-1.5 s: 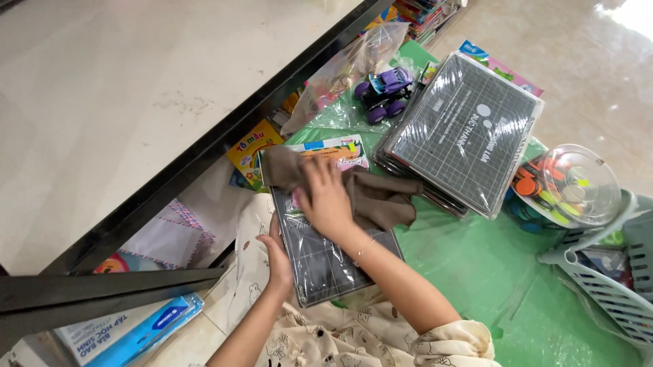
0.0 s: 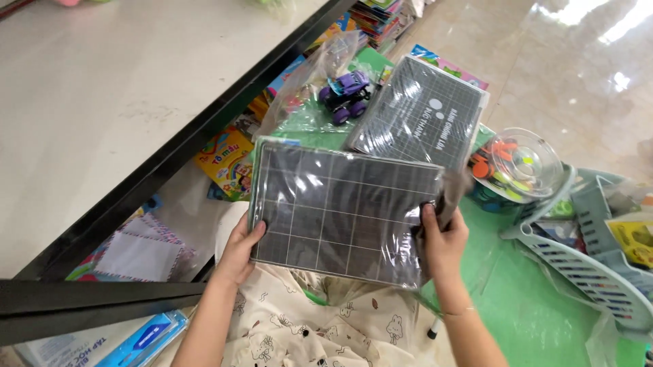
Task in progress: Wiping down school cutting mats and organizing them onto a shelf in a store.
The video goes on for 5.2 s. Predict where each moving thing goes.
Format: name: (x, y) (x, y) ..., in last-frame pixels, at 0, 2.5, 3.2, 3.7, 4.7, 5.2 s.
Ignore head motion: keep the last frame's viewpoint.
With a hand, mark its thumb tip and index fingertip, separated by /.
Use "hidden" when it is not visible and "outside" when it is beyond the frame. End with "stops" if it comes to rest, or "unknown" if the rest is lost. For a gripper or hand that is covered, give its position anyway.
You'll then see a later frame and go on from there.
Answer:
black grid board pack with colorful header: (342, 214) (240, 100) (103, 135) (56, 139) outside outside
brown cloth: (447, 202) hidden (355, 226) stops
left hand: (264, 224)/(266, 206) (301, 225)/(289, 176) (95, 209)/(87, 168) (63, 186)/(56, 155) outside outside

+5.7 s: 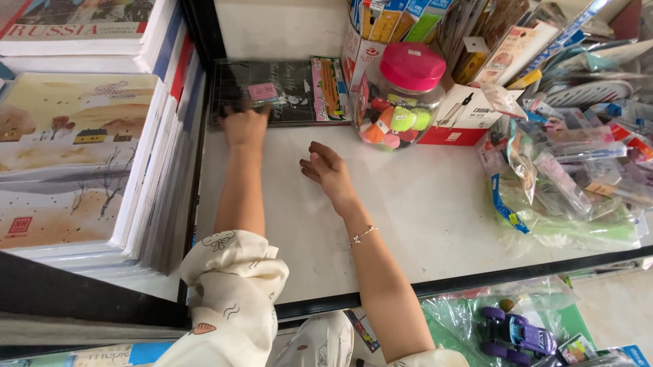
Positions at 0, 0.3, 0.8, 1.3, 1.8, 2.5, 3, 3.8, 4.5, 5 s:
black grid board pack with colorful header: (283, 93) (285, 92) (296, 93) stops
brown cloth: outside outside outside outside outside outside outside (367, 220) (352, 214) (386, 173)
dark grid mat with white Duc Thanh logo: outside outside outside outside outside outside (401, 318) (389, 247) (377, 243) (372, 245)
left hand: (256, 121)/(262, 113) (258, 127)/(257, 103) (345, 162)/(336, 144) (523, 350)/(522, 322) outside outside outside/(340, 357) (321, 265)/(322, 241) (315, 269)/(314, 246) (315, 267)/(316, 244)
right hand: (314, 153)/(311, 144) (320, 154)/(317, 143) (381, 169)/(375, 155) outside/(580, 362) outside outside outside (422, 306)/(417, 271) (349, 284)/(350, 250) (373, 221)/(384, 192)

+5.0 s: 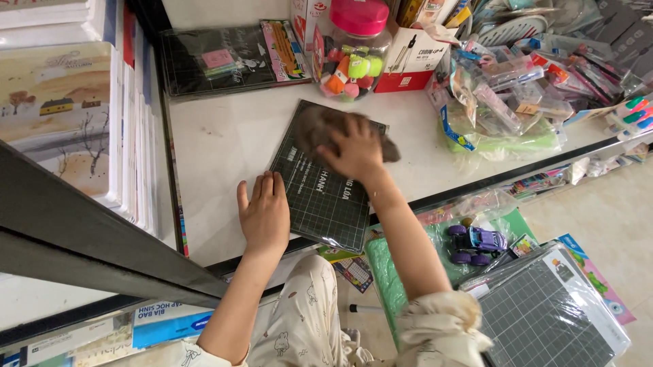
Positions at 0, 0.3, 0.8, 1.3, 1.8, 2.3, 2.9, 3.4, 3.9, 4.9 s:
brown cloth: (337, 133) (329, 183) (321, 139) (353, 128) (318, 182) (357, 133) (351, 175) (359, 152) (327, 217) (433, 143)
dark grid mat with white Duc Thanh logo: (324, 175) (324, 175) (325, 173) (324, 172) (329, 170) (328, 167) (332, 169) (330, 167) (330, 168) (355, 169)
left hand: (277, 196)/(275, 176) (276, 198)/(271, 175) (277, 198)/(271, 170) (276, 200)/(268, 165) (299, 187)/(255, 161) (303, 187)/(259, 155) (305, 197)/(269, 158) (287, 194)/(278, 162) (286, 178)/(261, 156) (287, 179)/(287, 166)
right hand: (321, 154)/(326, 128) (333, 200)/(326, 175) (311, 153)/(315, 131) (340, 144)/(340, 122) (308, 202)/(295, 173) (337, 151)/(339, 127) (354, 188)/(347, 163) (360, 164)/(356, 141) (318, 249)/(295, 217) (435, 167)/(452, 143)

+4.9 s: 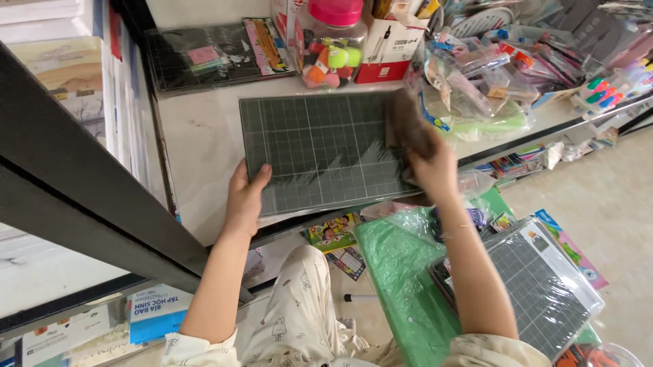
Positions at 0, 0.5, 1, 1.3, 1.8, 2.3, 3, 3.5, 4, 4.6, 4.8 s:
brown cloth: (410, 131) (323, 138) (353, 141) (317, 122) (300, 169) (312, 131) (299, 131) (355, 136) (319, 184) (411, 142) (412, 150)
dark grid mat with white Duc Thanh logo: (332, 151) (298, 157) (304, 158) (309, 161) (316, 162) (296, 148) (323, 156) (322, 162) (323, 152) (331, 165) (331, 165)
left hand: (269, 166)/(269, 155) (249, 166)/(253, 175) (268, 177)/(236, 165) (266, 171)/(245, 159) (258, 173)/(251, 169) (281, 179)/(277, 172) (279, 191)/(286, 175) (287, 188)/(273, 168) (290, 181)/(246, 153) (302, 205)/(285, 175) (329, 230)/(312, 189)
right hand: (410, 150)/(424, 126) (291, 155)/(287, 134) (331, 149)/(336, 134) (292, 133)/(294, 118) (303, 186)/(296, 164) (295, 150)/(298, 126) (283, 148)/(283, 128) (342, 150)/(338, 132) (299, 206)/(293, 186) (393, 149)/(416, 120) (395, 149)/(398, 131)

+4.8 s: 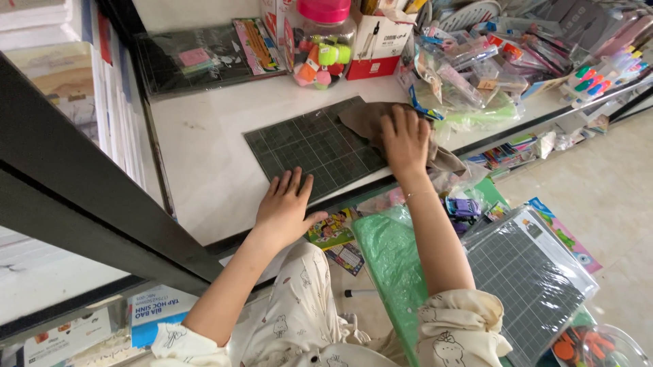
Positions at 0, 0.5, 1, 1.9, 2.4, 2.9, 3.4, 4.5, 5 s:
brown cloth: (398, 133) (383, 132) stops
dark grid mat with white Duc Thanh logo: (322, 151) (316, 147) (318, 146) (318, 143) (343, 115) (350, 95) (258, 84) (194, 46) (195, 44)
left hand: (323, 214)/(306, 175) (302, 199)/(287, 171) (266, 172)/(260, 156) (250, 172)/(252, 156) (280, 132)/(214, 82) (308, 156)/(304, 143) (245, 108)/(246, 106) (197, 66)/(191, 70) (202, 64)/(211, 66)
right hand: (384, 136)/(386, 117) (355, 182)/(350, 167) (352, 179)/(344, 170) (319, 189)/(316, 183) (417, 105)/(414, 104) (445, 17)/(437, 19) (369, 95)/(362, 87) (294, 139)/(290, 129) (295, 140)/(291, 131)

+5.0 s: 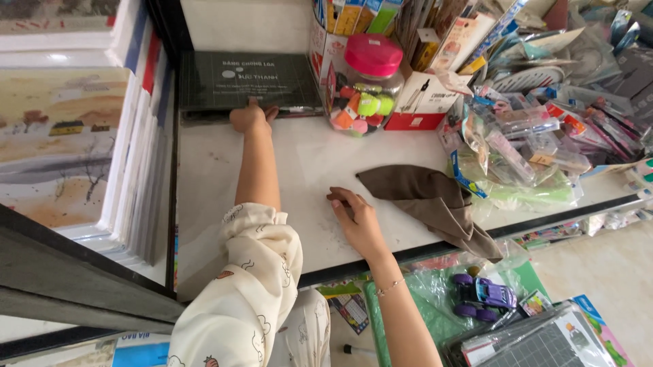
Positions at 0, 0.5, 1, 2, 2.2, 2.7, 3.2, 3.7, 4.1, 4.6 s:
dark grid mat with white Duc Thanh logo: (250, 82) (242, 96) (254, 183) (267, 188) (271, 188) (304, 198) (304, 198) (304, 198) (264, 189) (255, 182)
left hand: (252, 99)/(260, 102) (248, 109)/(254, 113) (265, 182)/(271, 186) (273, 195)/(286, 194) (277, 194)/(285, 189) (314, 206)/(301, 193) (343, 221)/(343, 202) (309, 210)/(287, 191) (290, 208)/(272, 188) (247, 206)/(210, 193)
right hand: (334, 201)/(331, 189) (336, 198)/(332, 189) (333, 210)/(327, 181) (341, 208)/(334, 197) (337, 209)/(333, 197) (341, 225)/(343, 209) (362, 229)/(365, 215) (344, 218)/(352, 201) (309, 212)/(317, 192) (317, 179)/(340, 181)

